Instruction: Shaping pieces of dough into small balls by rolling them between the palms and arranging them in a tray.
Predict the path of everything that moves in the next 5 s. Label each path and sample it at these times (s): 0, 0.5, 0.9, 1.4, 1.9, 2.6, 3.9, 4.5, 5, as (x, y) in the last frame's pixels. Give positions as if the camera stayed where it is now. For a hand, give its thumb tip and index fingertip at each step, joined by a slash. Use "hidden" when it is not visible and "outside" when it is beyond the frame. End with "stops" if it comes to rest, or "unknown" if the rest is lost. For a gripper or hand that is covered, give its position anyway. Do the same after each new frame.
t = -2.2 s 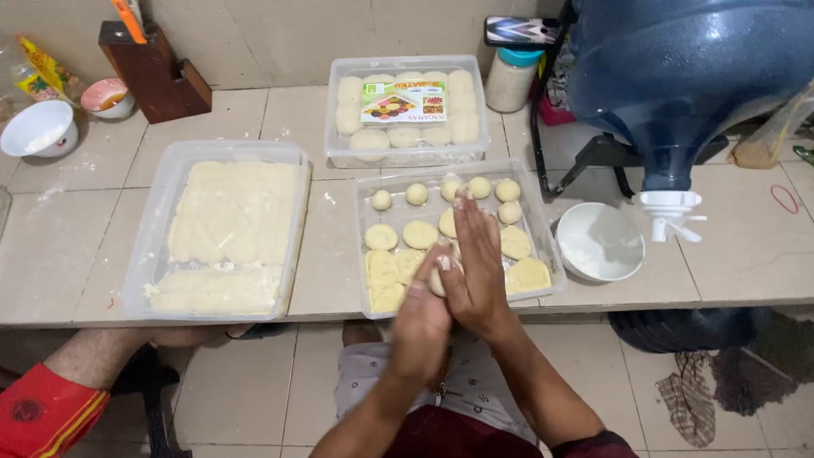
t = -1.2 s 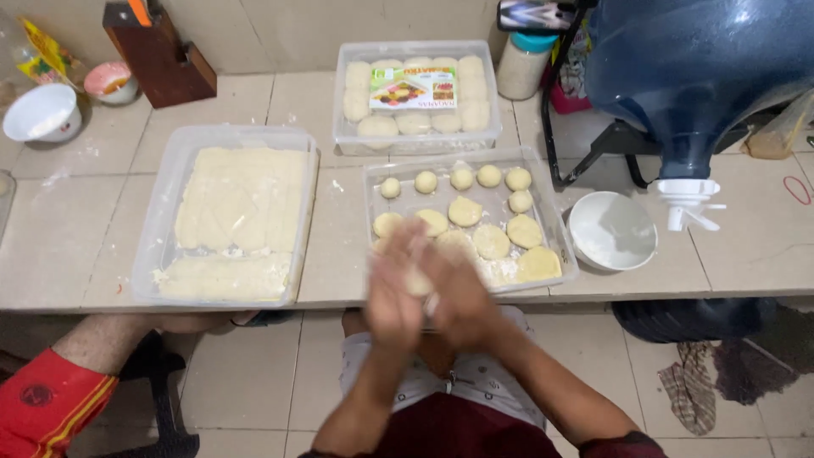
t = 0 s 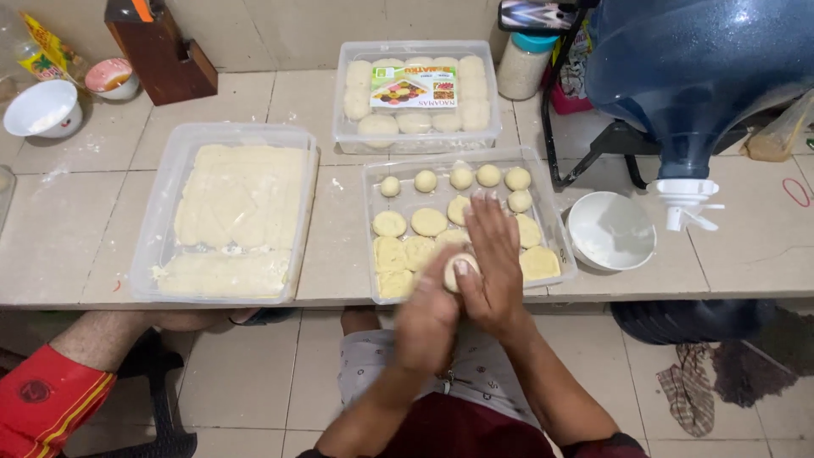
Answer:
smooth dough ball: (460, 271) (403, 297) (418, 301) (454, 276) (426, 282) (441, 282) hidden (408, 306) (434, 298)
left hand: (416, 283)/(440, 245) (377, 257)/(380, 233) (395, 263)/(423, 236) (430, 286)/(449, 247) (389, 268)/(403, 229) (414, 274)/(433, 236) (438, 278)/(462, 254) (400, 266)/(411, 233) (422, 297)/(429, 268)
right hand: (451, 281)/(448, 228) (421, 344)/(402, 320) (426, 336)/(422, 296) (461, 283)/(464, 227) (439, 314)/(426, 269) (454, 295)/(453, 250) (433, 319)/(431, 292) (430, 332)/(432, 279) (430, 340)/(425, 287)

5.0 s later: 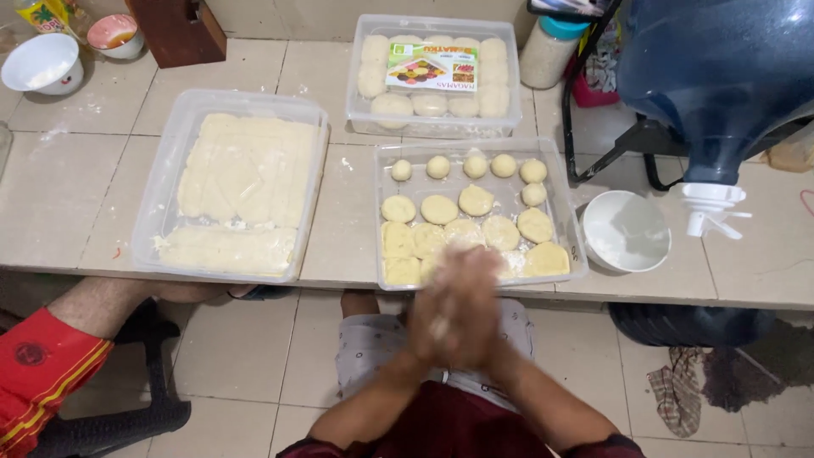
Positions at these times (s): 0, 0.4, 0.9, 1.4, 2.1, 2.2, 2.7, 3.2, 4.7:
smooth dough ball: (447, 288) (471, 284) (425, 283) (439, 282) (460, 281) (463, 281) (449, 269) (411, 290) (509, 185)
left hand: (431, 284)/(440, 256) (466, 264)/(472, 251) (386, 244)/(403, 210) (420, 267)/(435, 229) (419, 256)/(434, 221) (459, 286)/(470, 248) (376, 251)/(401, 210) (395, 255)/(407, 231) (437, 248)/(438, 232)
right hand: (440, 331)/(439, 276) (465, 282)/(457, 255) (436, 301)/(422, 255) (425, 328)/(419, 278) (423, 345)/(405, 294) (451, 302)/(446, 246) (452, 274)/(453, 222) (421, 333)/(406, 289) (500, 197)/(505, 171)

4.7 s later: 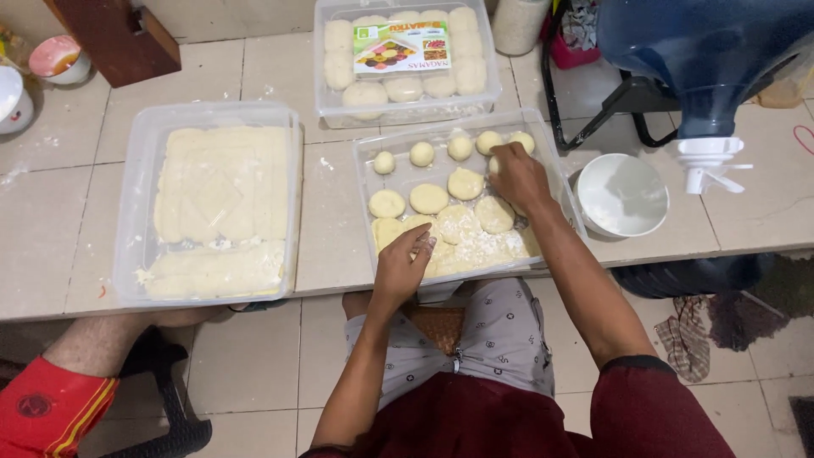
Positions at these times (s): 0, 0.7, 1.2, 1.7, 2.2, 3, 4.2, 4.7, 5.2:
flattened dough piece: (466, 183) (466, 183) (466, 183) (456, 182) (454, 185) (457, 186) (462, 167) (458, 188) (459, 185)
right hand: (490, 178)/(492, 150) (493, 171)/(493, 143) (486, 179)/(490, 149) (453, 201)/(445, 174) (452, 199)/(448, 179) (453, 201)/(451, 183) (466, 171)/(456, 146) (467, 201)/(454, 181) (467, 199)/(459, 177)

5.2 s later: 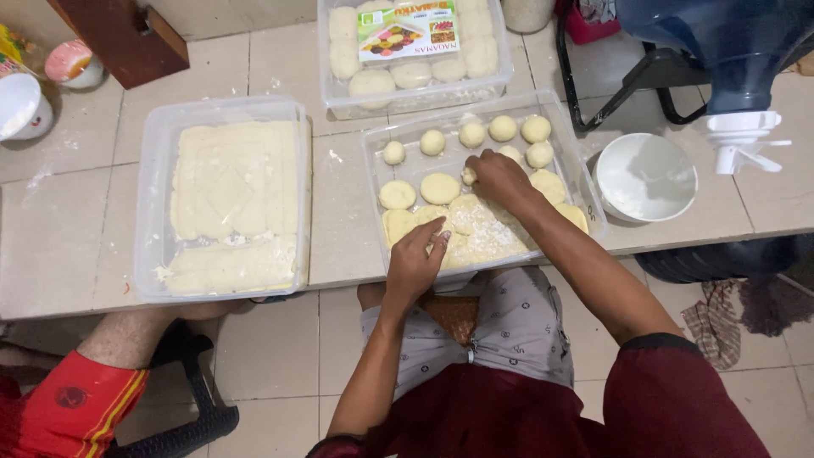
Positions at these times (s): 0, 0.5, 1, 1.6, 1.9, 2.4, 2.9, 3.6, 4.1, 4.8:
flattened dough piece: (471, 174) (475, 145) (467, 161) (467, 164) (462, 165) (476, 141) (467, 166) (467, 162) (479, 133) (463, 158)
right hand: (479, 188)/(471, 166) (476, 162)/(474, 134) (472, 169)/(469, 150) (480, 172)/(470, 155) (474, 181)/(459, 162) (472, 153)/(479, 132) (472, 178)/(465, 159) (472, 172)/(468, 149) (480, 149)/(482, 123) (473, 171)/(470, 152)

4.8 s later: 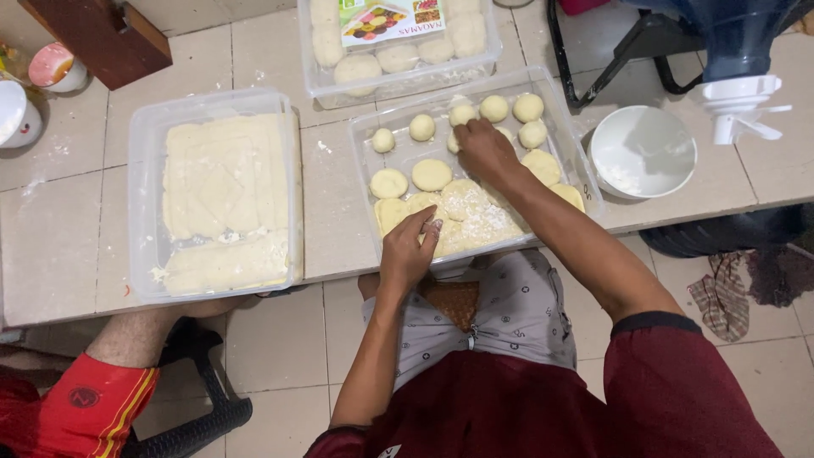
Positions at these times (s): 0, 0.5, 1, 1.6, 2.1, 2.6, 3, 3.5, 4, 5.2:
flattened dough piece: (455, 141) (462, 136) (466, 148) (465, 133) (458, 157) (464, 129) (466, 106) (443, 136) (445, 141) (459, 144)
left hand: (437, 225)/(436, 208) (437, 224)/(436, 208) (439, 224)/(437, 208) (439, 223)/(437, 208) (438, 224)/(437, 207) (444, 208)/(445, 189) (440, 110)/(435, 82) (449, 142)/(445, 129) (455, 152)/(442, 127) (446, 142)/(443, 143)
right hand: (466, 154)/(462, 135) (468, 142)/(461, 120) (475, 155)/(464, 144) (467, 154)/(463, 126) (462, 175)/(453, 151) (464, 143)/(456, 117) (462, 124)/(465, 75) (445, 159)/(442, 110) (447, 166)/(440, 115) (454, 156)/(447, 135)

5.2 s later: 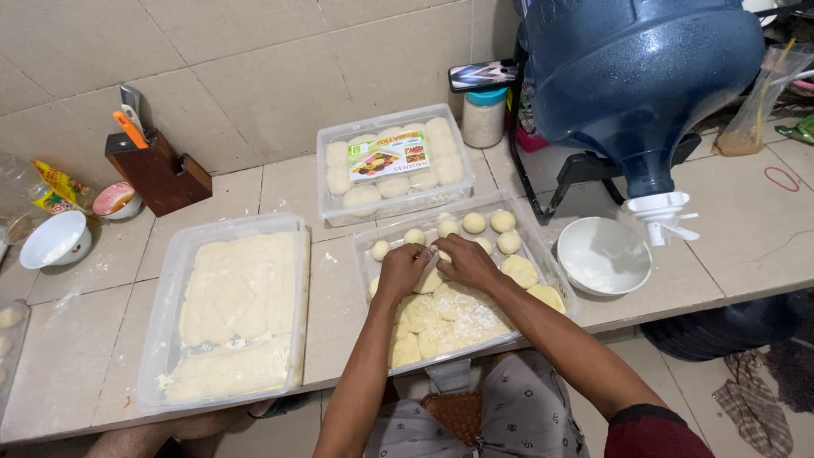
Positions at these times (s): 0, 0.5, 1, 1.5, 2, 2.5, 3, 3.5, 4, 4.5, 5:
flattened dough piece: (443, 253) (439, 251) (441, 252) (439, 256) (442, 257) (440, 258) (448, 239) (437, 249) (430, 246) stops
left hand: (430, 252)/(429, 253) (428, 252)/(429, 253) (424, 250)/(427, 250) (424, 253)/(426, 250) (423, 253)/(427, 249) (424, 256)/(427, 252) (431, 264)/(433, 250) (447, 271)/(432, 230) (430, 263)/(428, 222) (439, 266)/(430, 227) (428, 249)/(427, 232)
right hand: (439, 263)/(432, 247) (436, 261)/(427, 237) (438, 260)/(435, 244) (437, 263)/(432, 251) (437, 263)/(434, 250) (441, 263)/(435, 253) (442, 249)/(442, 234) (443, 246)/(439, 231) (430, 257)/(425, 237) (437, 251)/(436, 240) (432, 254)/(427, 236)

